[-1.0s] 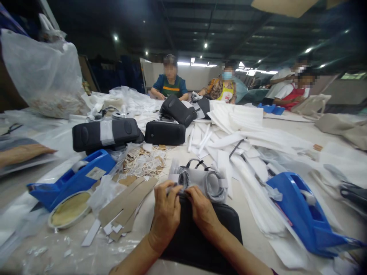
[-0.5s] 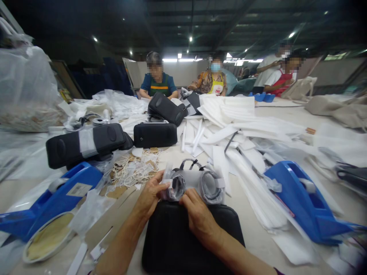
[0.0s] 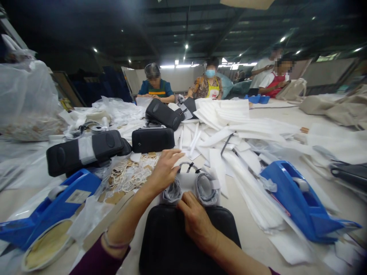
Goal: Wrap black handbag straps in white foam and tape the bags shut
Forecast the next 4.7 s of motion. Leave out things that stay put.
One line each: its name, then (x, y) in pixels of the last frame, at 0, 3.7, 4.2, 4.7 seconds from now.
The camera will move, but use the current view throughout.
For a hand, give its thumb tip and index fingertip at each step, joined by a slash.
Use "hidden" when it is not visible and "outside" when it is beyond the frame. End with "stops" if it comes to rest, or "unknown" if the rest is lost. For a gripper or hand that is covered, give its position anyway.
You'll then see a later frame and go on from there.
black handbag with wrapped straps: (190, 233) hidden hidden (181, 209)
brown hang tag with string: hidden (132, 162) (138, 150) (140, 147)
right hand: (186, 210)/(178, 214) (134, 131)/(137, 128) (136, 125)/(141, 122) (145, 117)/(151, 116)

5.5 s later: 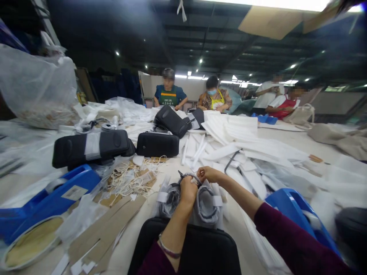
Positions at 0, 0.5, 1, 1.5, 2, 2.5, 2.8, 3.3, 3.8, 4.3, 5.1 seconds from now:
black handbag with wrapped straps: (188, 241) (184, 197) (185, 212) (187, 235) (186, 202) (182, 196) (187, 232) (188, 232) (180, 193) (187, 240) (187, 247)
brown hang tag with string: (202, 179) (206, 178) (210, 177) (197, 174) (201, 177) (201, 168) (197, 170) (194, 175) (194, 170) (206, 175) (216, 168)
right hand: (201, 184)/(199, 179) (202, 186)/(199, 182) (210, 181)/(203, 179) (196, 181)/(195, 179) (200, 174)/(197, 175) (197, 171)/(198, 176) (197, 172)/(199, 173) (195, 178)/(199, 179) (195, 178)/(195, 176) (205, 178)/(203, 179) (214, 166)/(213, 167)

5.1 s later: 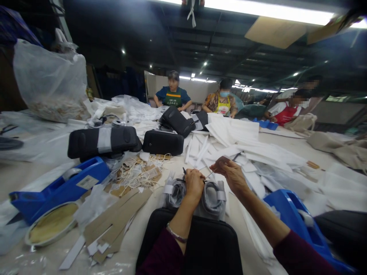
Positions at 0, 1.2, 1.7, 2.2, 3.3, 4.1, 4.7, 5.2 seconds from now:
black handbag with wrapped straps: (190, 233) (191, 238) (190, 218) (193, 227) (188, 237) (187, 236) (185, 234) (188, 235)
left hand: (203, 179)/(207, 180) (194, 185)/(197, 186) (191, 167)/(190, 166) (187, 165)/(189, 163) (203, 185)/(201, 187) stops
right hand: (219, 161)/(217, 163) (195, 228)/(184, 226) (192, 221)/(183, 223) (194, 225)/(184, 224) unknown

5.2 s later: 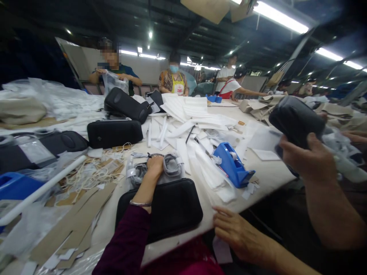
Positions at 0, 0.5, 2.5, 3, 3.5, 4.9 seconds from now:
strip of clear tape: (221, 249) hidden hidden hidden hidden (150, 167)
left hand: (164, 161)/(163, 163) (163, 161)/(162, 163) (143, 157)/(145, 158) (135, 155)/(129, 150) (140, 152)/(139, 149) (144, 163)/(148, 162)
right hand: (221, 232)/(218, 240) (240, 196)/(241, 199) unknown

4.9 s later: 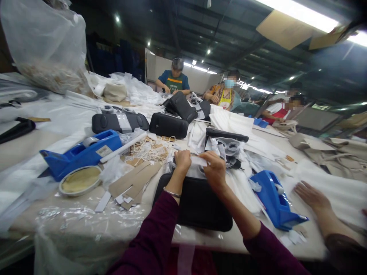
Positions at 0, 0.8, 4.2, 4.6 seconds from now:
black handbag with wrapped straps: (194, 199) (195, 197) (208, 196) (208, 192)
strip of clear tape: (197, 162) (192, 198) (205, 194) (205, 193)
left hand: (188, 157)/(191, 158) (192, 162)/(199, 165) (203, 181)/(203, 182) (205, 181)/(204, 183)
right hand: (204, 159)/(197, 161) (191, 218)/(185, 210) (276, 198)/(281, 198) unknown

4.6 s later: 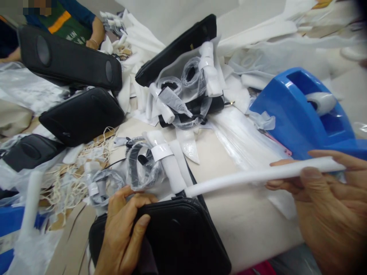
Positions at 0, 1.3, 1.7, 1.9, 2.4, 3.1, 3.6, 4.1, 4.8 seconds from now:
black handbag with wrapped straps: (161, 233) (142, 250) (141, 252) (140, 255) (152, 248) (135, 270) outside (140, 268) outside
white foam strip: hidden (216, 187) (221, 191) (201, 199) (191, 189) hidden hidden hidden hidden
strip of clear tape: (144, 256) hidden hidden hidden hidden outside outside outside outside
left hand: (147, 215)/(153, 208) (143, 228)/(145, 223) (145, 230)/(147, 223) (144, 233)/(146, 225) (143, 233)/(144, 229) (129, 240)/(133, 223) (104, 266)/(116, 252) (126, 272)/(142, 253) outside/(152, 264)

